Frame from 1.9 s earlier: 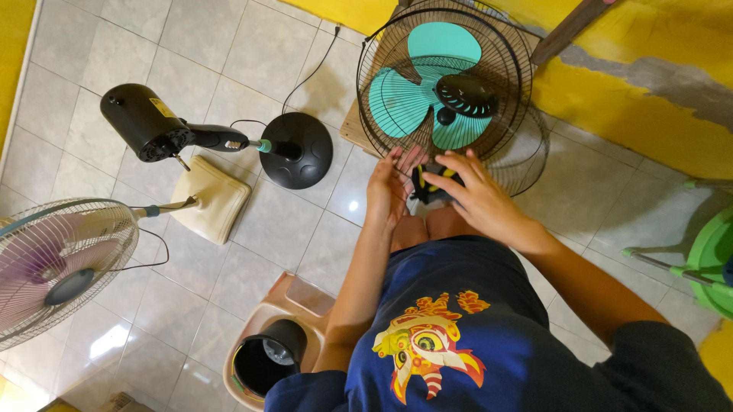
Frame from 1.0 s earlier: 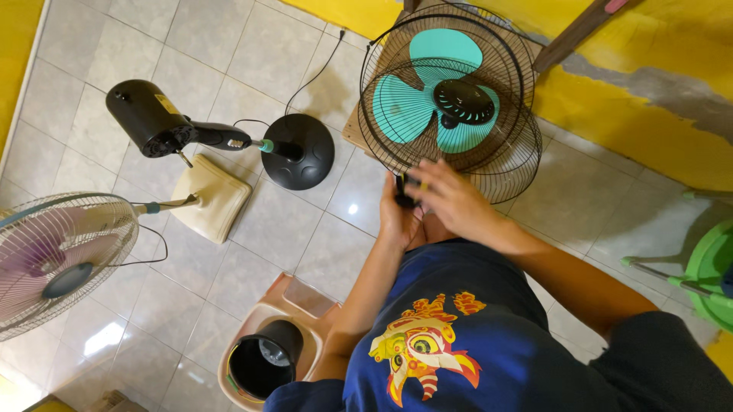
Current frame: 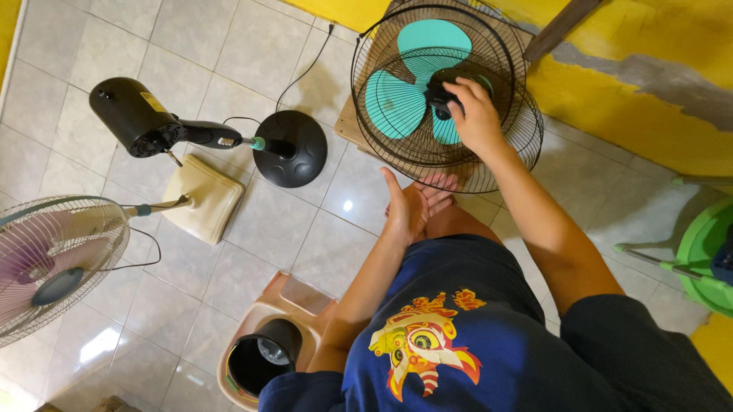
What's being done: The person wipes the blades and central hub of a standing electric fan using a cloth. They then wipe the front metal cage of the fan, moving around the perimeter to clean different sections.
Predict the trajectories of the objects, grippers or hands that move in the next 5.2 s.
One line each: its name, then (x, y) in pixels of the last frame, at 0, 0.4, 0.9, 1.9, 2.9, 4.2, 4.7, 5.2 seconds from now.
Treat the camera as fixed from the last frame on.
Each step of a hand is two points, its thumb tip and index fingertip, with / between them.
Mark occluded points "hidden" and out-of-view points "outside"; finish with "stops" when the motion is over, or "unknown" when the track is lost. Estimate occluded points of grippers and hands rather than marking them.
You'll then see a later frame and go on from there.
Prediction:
dark gray and yellow cloth: (443, 94) (411, 171) (423, 175) (426, 136) (413, 176) (417, 121) (425, 173) (413, 159)
left hand: (381, 171)/(441, 176) (378, 169)/(428, 163) (390, 167)/(404, 161) (376, 170)/(424, 175) (390, 168)/(405, 160) (370, 171)/(428, 171) (372, 159)/(403, 152) (388, 171)/(407, 167)
right hand: (447, 105)/(443, 84) (423, 198)/(408, 169) (438, 196)/(424, 168) (442, 145)/(433, 132) (434, 201)/(417, 177) (425, 139)/(422, 116) (445, 196)/(429, 167) (439, 165)/(420, 154)

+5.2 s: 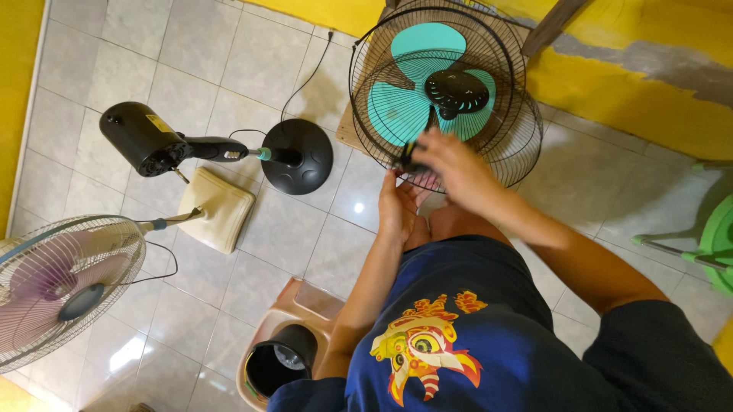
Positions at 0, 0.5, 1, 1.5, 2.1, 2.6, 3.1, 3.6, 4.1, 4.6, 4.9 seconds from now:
dark gray and yellow cloth: (412, 159) (402, 181) (439, 94) (412, 174) (423, 146) (407, 176) (442, 118) (459, 121) (448, 129) (432, 147) (439, 155)
left hand: (390, 172)/(408, 166) (371, 175)/(416, 167) (381, 173)/(428, 175) (375, 171)/(415, 159) (376, 170)/(416, 167) (363, 177)/(415, 164) (374, 171)/(422, 173) (377, 168)/(423, 169) (375, 167)/(420, 168) (394, 167)/(421, 170) (420, 170)/(414, 176)
right hand: (439, 163)/(419, 153) (427, 199)/(410, 180) (445, 107)/(440, 86) (438, 186)/(412, 167) (443, 151)/(428, 135) (423, 203)/(406, 188) (446, 108)/(440, 97) (460, 106)/(463, 96) (461, 115)/(462, 96) (434, 174)/(431, 158) (469, 142)/(465, 122)

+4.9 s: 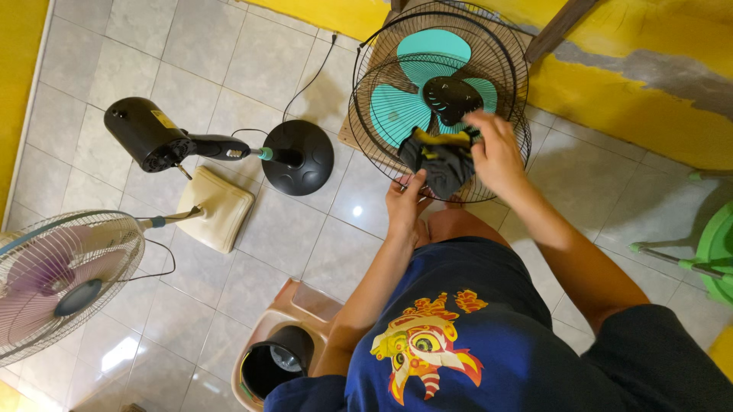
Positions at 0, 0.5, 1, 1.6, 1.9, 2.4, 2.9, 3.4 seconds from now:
black wire fan cage: (446, 106) (443, 105) (449, 96) stops
dark gray and yellow cloth: (440, 158) (418, 156) (416, 135) (417, 109) (413, 166) (414, 175) (445, 93) (427, 135)
left hand: (421, 172)/(415, 178) (420, 173)/(410, 178) (394, 169)/(425, 161) (376, 172)/(425, 169) (371, 168)/(419, 160) (393, 167)/(411, 155) (391, 166)/(433, 170) (379, 171)/(436, 170)
right hand: (470, 146)/(466, 126) (431, 164)/(428, 147) (440, 171)/(426, 151) (444, 129)/(426, 121) (435, 198)/(420, 176) (444, 192)/(426, 176) (457, 107)/(454, 86) (450, 144)/(433, 127)

